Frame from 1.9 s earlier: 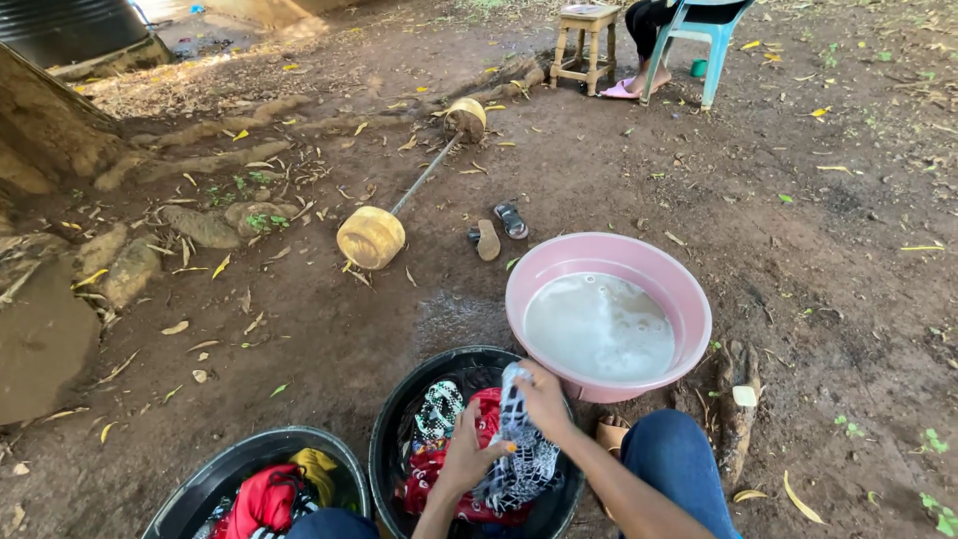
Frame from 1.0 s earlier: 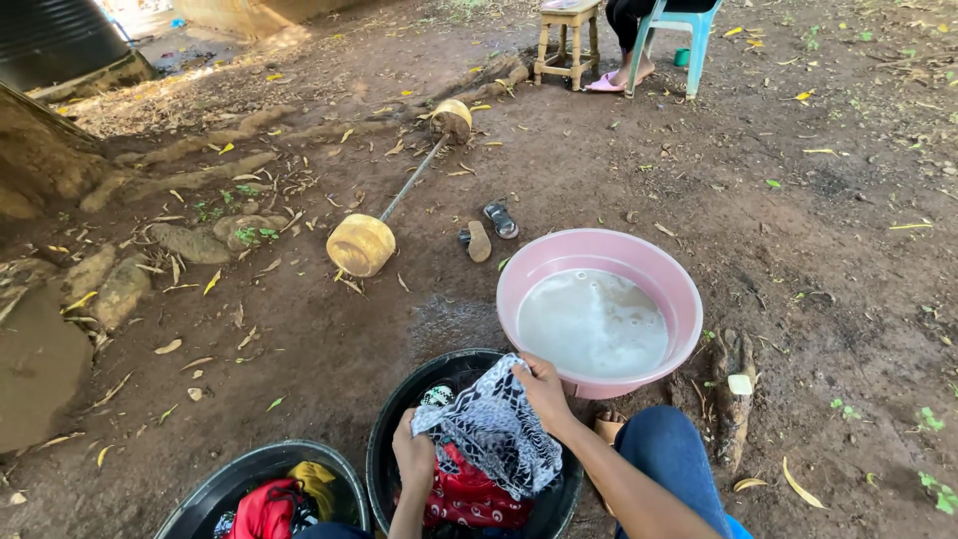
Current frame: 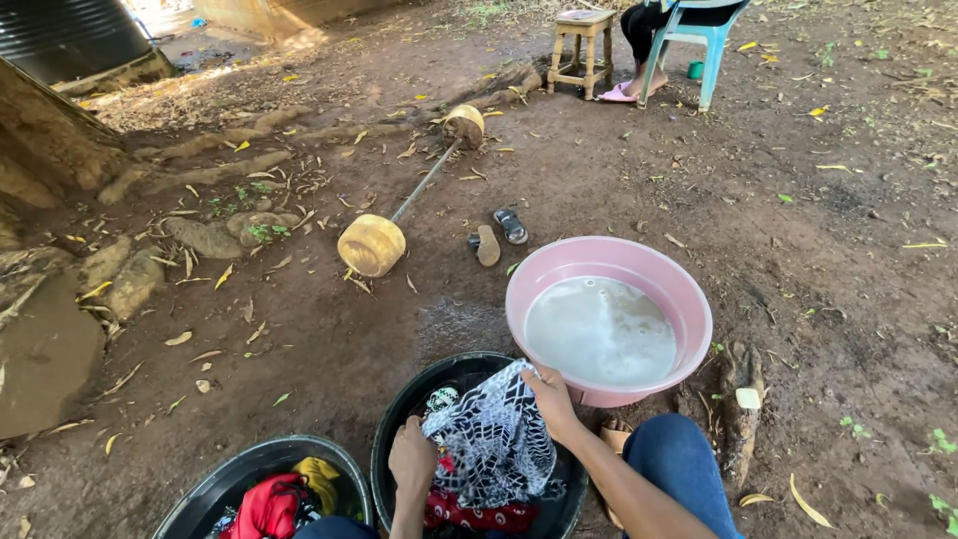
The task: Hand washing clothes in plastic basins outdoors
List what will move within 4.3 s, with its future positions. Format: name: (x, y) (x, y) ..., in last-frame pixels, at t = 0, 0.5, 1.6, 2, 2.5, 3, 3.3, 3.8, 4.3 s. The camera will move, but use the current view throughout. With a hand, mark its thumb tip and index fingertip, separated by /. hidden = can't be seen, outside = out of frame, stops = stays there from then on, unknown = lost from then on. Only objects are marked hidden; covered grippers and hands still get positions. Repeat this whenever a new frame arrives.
black-and-white net-patterned garment: (494, 437) (496, 441) (508, 450) (484, 479) (508, 484) (493, 471) (511, 440) (495, 429) (459, 467)
left hand: (423, 441)/(420, 423) (433, 419)/(443, 426) (477, 419)/(473, 436) (432, 416)/(445, 423) (474, 423)/(481, 437) (470, 422)/(451, 424) (491, 461)/(478, 464) (474, 409)/(464, 416) (444, 404)/(447, 426)
right hand: (521, 366)/(537, 376) (521, 376)/(523, 372) (498, 392)/(507, 375) (454, 452)/(458, 444) (483, 411)/(488, 418) (468, 415)/(476, 426) (518, 365)/(512, 367) (525, 352)/(528, 371) (454, 448)/(456, 443)

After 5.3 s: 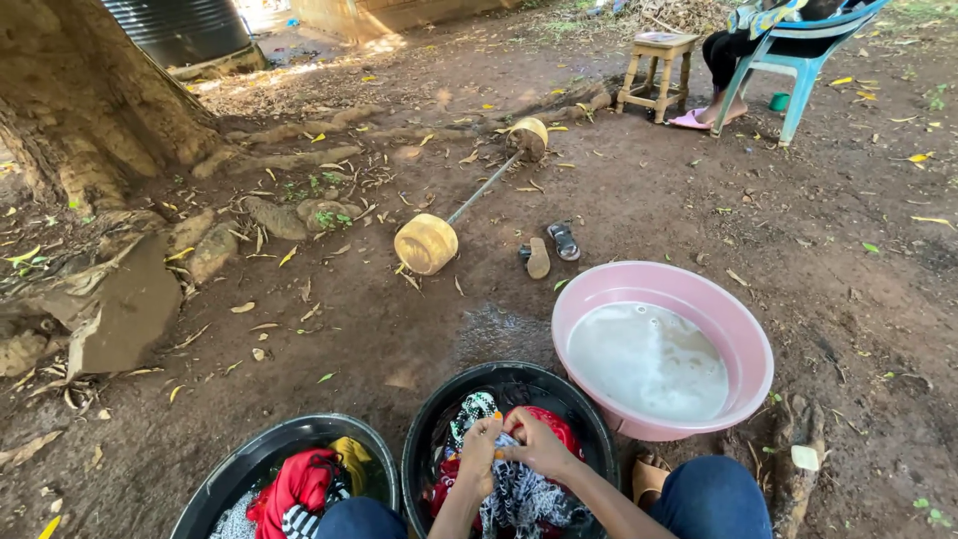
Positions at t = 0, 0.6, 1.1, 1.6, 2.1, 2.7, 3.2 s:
black-and-white net-patterned garment: (521, 491) (547, 446) (527, 454) (527, 452) (525, 501) (547, 487) (527, 506)
left hand: (499, 420)/(496, 427) (520, 430)/(498, 428) (506, 406)/(483, 399) (494, 406)/(475, 399) (502, 421)/(514, 430) (502, 427)/(509, 440) (511, 434)/(530, 442)
right hand: (492, 451)/(506, 437) (577, 370)/(584, 377) (549, 381)/(554, 393) (554, 380)/(563, 390) (501, 436)/(507, 437) (502, 450)/(511, 468) (511, 425)/(516, 445)

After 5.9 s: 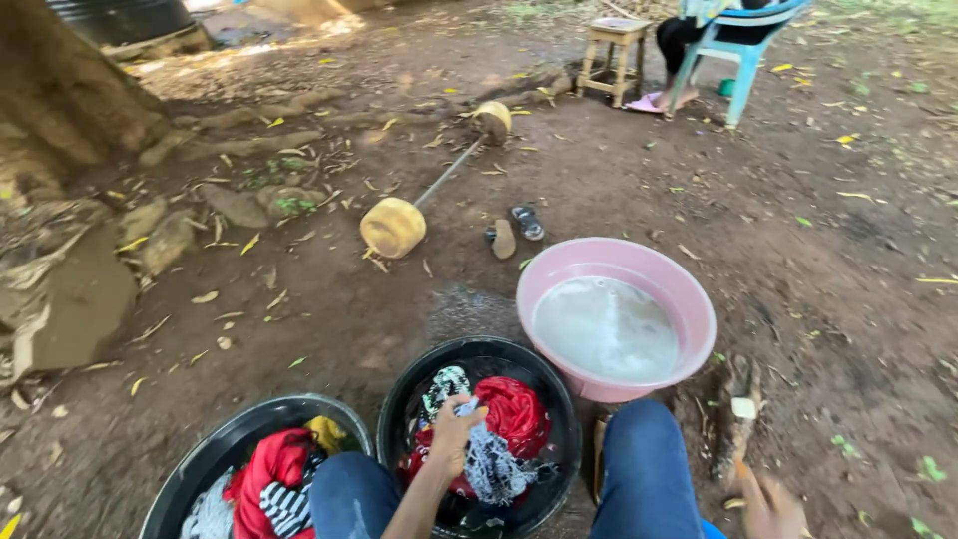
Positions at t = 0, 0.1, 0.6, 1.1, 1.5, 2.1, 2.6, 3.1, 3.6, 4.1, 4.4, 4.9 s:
black-and-white net-patterned garment: (494, 461) (495, 459) (489, 459) (517, 459) (509, 453) (508, 415) (523, 427) (526, 411) (532, 461) (556, 457) (560, 464) (540, 420)
left hand: (486, 410)/(473, 400) (494, 414)/(486, 397) (456, 385)/(460, 397) (499, 397)/(505, 409) (502, 423)/(494, 402) (474, 393)/(462, 387) (533, 427)/(521, 406) (476, 397)/(462, 400) (513, 419)/(499, 416) (492, 380)/(501, 375) (504, 370)/(513, 375) (517, 384)/(506, 366)
right hand: (717, 434)/(719, 456) (655, 401)/(661, 387) (469, 429)/(470, 424) (499, 381)/(509, 400) (496, 401)/(497, 398) (512, 403)/(513, 369) (508, 397)/(508, 380) (538, 361)/(548, 373) (513, 411)/(513, 403) (554, 482)/(550, 452) (555, 481)/(563, 461) (534, 386)/(534, 383)

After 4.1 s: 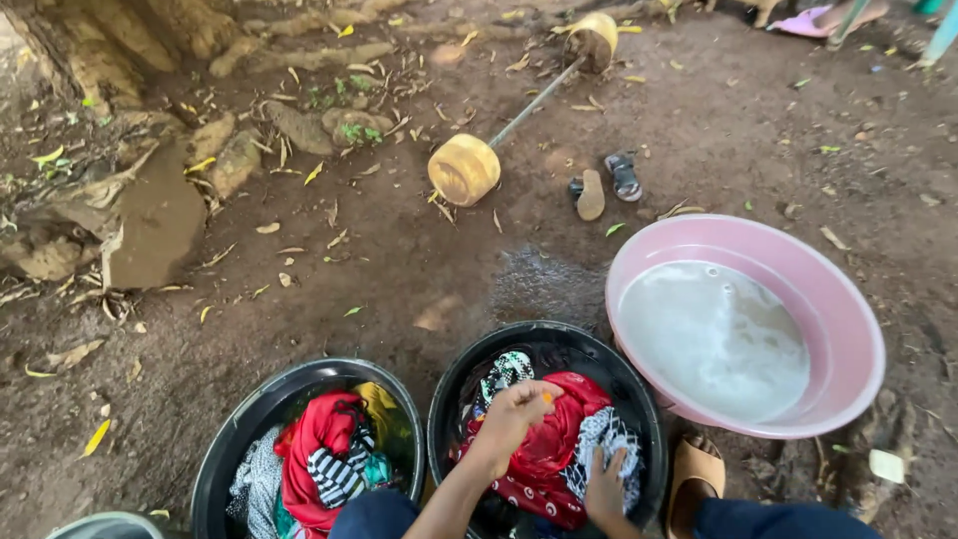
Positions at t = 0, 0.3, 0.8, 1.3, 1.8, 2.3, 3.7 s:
black-and-white net-patterned garment: (606, 454) (609, 459) (599, 432) (628, 355) (566, 396) (547, 421) (565, 401)
left hand: (550, 402)/(563, 397) (569, 405)/(578, 406) (579, 398)/(568, 373) (606, 410)/(593, 400) (554, 392)/(555, 352) (580, 408)/(553, 332) (562, 384)/(545, 350)
right hand: (599, 480)/(600, 446) (600, 476)/(612, 455) (595, 384)/(596, 378) (655, 336)/(659, 304) (594, 426)/(589, 373) (571, 390)/(563, 374) (559, 389)/(566, 342)

